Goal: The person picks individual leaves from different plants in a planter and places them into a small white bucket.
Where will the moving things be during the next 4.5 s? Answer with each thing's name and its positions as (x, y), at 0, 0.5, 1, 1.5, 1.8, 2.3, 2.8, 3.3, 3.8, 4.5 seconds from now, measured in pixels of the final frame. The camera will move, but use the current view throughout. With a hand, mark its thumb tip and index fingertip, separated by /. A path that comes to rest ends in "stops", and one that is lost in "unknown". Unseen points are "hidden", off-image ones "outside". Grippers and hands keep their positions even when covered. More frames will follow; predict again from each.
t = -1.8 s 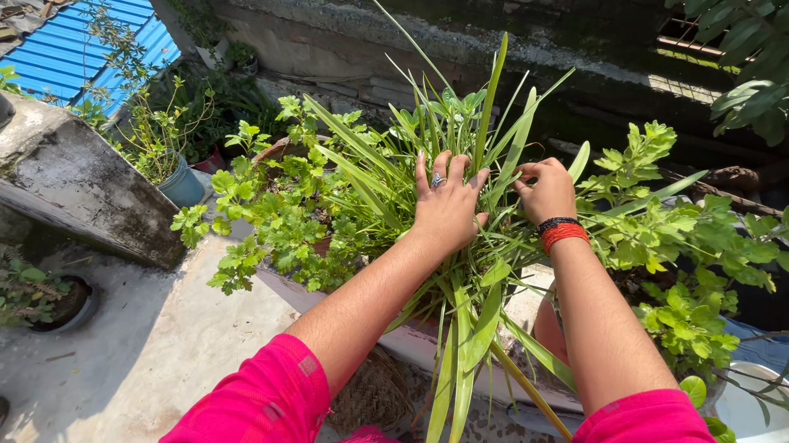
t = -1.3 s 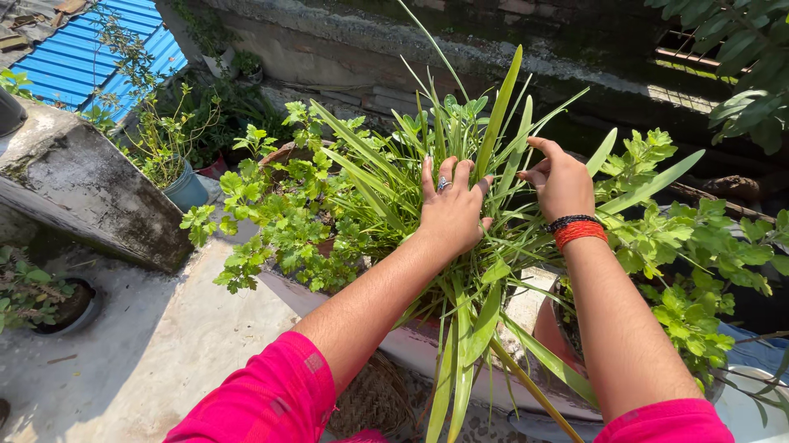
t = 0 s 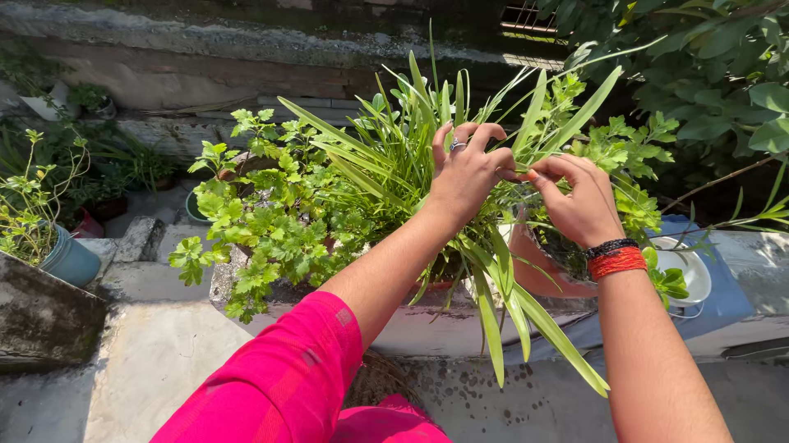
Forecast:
thin yellow-green leaf: hidden hidden hidden hidden hidden hidden hidden (581, 134) (612, 154) hidden
left hand: (513, 177)/(504, 170) (467, 131)/(461, 126) (456, 138)/(480, 130) (453, 142)/(468, 122) (455, 139)/(467, 122) (449, 151)/(465, 133) (450, 157)/(467, 140) (472, 167)/(495, 138) (572, 184)/(580, 155) (488, 140)/(509, 129)
right hand: (535, 176)/(534, 174) (544, 208)/(534, 206) (541, 166)/(537, 154) (488, 152)/(481, 142) (483, 153)/(481, 152) (505, 127)/(500, 125) (495, 168)/(489, 162) (619, 120)/(617, 112) (661, 140)/(656, 134) (562, 192)/(555, 191)

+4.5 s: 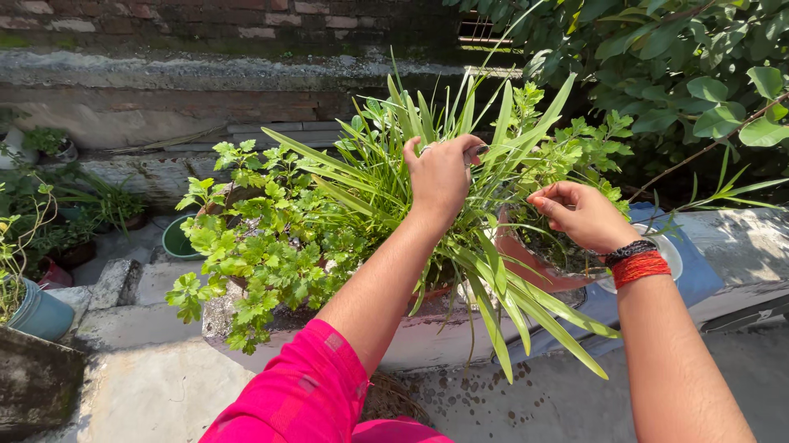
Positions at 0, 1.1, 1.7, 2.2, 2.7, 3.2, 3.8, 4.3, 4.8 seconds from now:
left hand: (463, 158)/(482, 146) (447, 209)/(457, 190) (484, 234)/(494, 211) (506, 274)/(504, 240) (500, 280)/(494, 245) (498, 276)/(496, 244) (494, 262)/(497, 231) (409, 256)/(406, 231) (369, 269)/(360, 245)
right hand: (539, 201)/(532, 200) (542, 184)/(530, 182) (525, 230)/(522, 214) (527, 251)/(528, 246) (521, 253)/(516, 241) (555, 256)/(548, 246) (541, 228)/(547, 208) (489, 256)/(490, 240) (432, 262)/(441, 244)

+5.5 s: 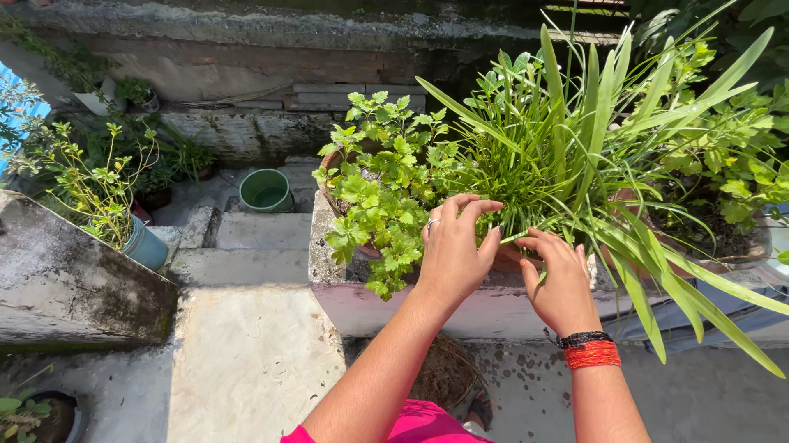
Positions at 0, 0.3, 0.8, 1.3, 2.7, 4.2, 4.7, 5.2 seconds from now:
broad yellowed leaf: hidden hidden hidden (512, 298) (500, 279) hidden hidden hidden
left hand: (496, 233)/(494, 206) (495, 244)/(496, 224) (517, 257)/(510, 245) (503, 240)/(503, 203) (509, 235)/(510, 197) (476, 203)/(503, 168) (475, 194)/(496, 165) (495, 168)/(502, 170)
right hand: (521, 262)/(520, 241) (518, 296)/(518, 238) (520, 222)/(524, 210) (519, 244)/(523, 221) (519, 237)/(528, 231) (523, 187)/(518, 168) (526, 178)/(507, 165) (538, 186)/(527, 173)

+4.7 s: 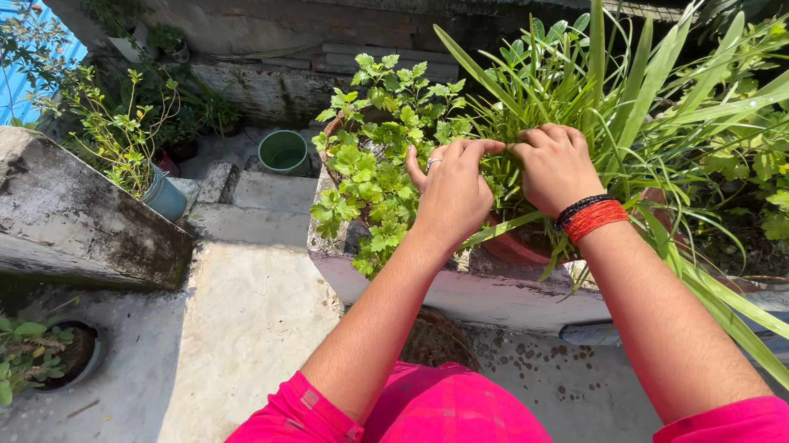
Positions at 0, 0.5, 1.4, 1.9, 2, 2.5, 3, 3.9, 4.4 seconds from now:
left hand: (469, 179)/(496, 148) (500, 152)/(507, 155) (462, 158)/(462, 150) (489, 164)/(482, 160) (487, 163)/(479, 165) (481, 178)/(475, 183) (484, 183)/(477, 184) (484, 187)/(485, 182) (486, 177)/(488, 164)
right hand: (531, 166)/(513, 150) (544, 176)/(534, 160) (528, 170)/(513, 161) (512, 171)/(518, 165) (510, 165)/(524, 165) (509, 174)/(515, 162) (505, 176)/(515, 166) (536, 169)/(547, 160) (533, 227)/(529, 206)

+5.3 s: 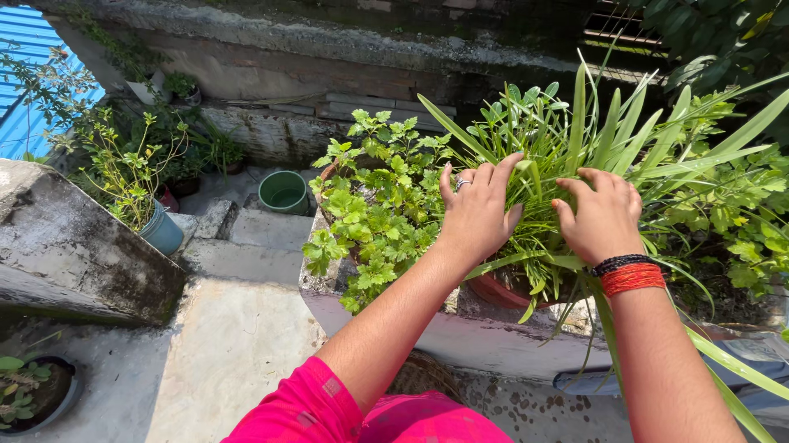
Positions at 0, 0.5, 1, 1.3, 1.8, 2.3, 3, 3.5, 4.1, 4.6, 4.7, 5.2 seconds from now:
small yellow leaf strip: hidden hidden hidden hidden hidden hidden hidden hidden hidden (479, 180) (473, 184) (446, 259)
left hand: (514, 209)/(514, 155) (471, 201)/(479, 172) (468, 197)/(483, 170) (461, 196)/(471, 168) (460, 198)/(469, 169) (463, 196)/(471, 170) (446, 211)/(471, 173) (445, 209)/(469, 175) (448, 212)/(469, 176) (441, 218)/(464, 183) (435, 221)/(456, 187) (408, 243)/(429, 212)
right hand: (556, 204)/(560, 182) (508, 201)/(495, 187) (512, 195)/(496, 181) (512, 193)/(518, 190) (505, 196)/(502, 189) (498, 200)/(496, 194) (509, 209)/(508, 197) (510, 207)/(502, 197) (501, 209)/(501, 198) (488, 186)/(497, 178) (488, 191)/(495, 182) (471, 262)/(468, 252)

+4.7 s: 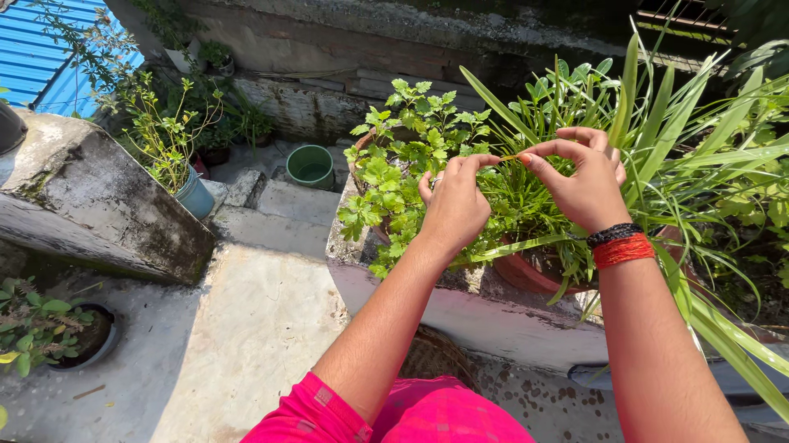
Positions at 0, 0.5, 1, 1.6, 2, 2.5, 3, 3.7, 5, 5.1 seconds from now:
small yellow leaf strip: (510, 158) (477, 231) hidden hidden hidden hidden hidden hidden hidden hidden
left hand: (468, 193)/(493, 160) (440, 212)/(463, 183) (442, 228)/(471, 200) (437, 229)/(462, 202) (442, 222)/(459, 199) (439, 220)/(453, 195) (439, 222)/(454, 198) (500, 241)/(518, 217) (608, 304)/(616, 275) (609, 297)/(616, 268)
right hand: (525, 165)/(533, 158) (503, 234)/(500, 225) (516, 271)/(523, 258) (485, 257)/(491, 243) (497, 247)/(501, 243) (490, 242)/(497, 237) (513, 238)/(519, 239) (599, 280)/(614, 268) (689, 341)/(692, 323) (710, 340)/(714, 324)

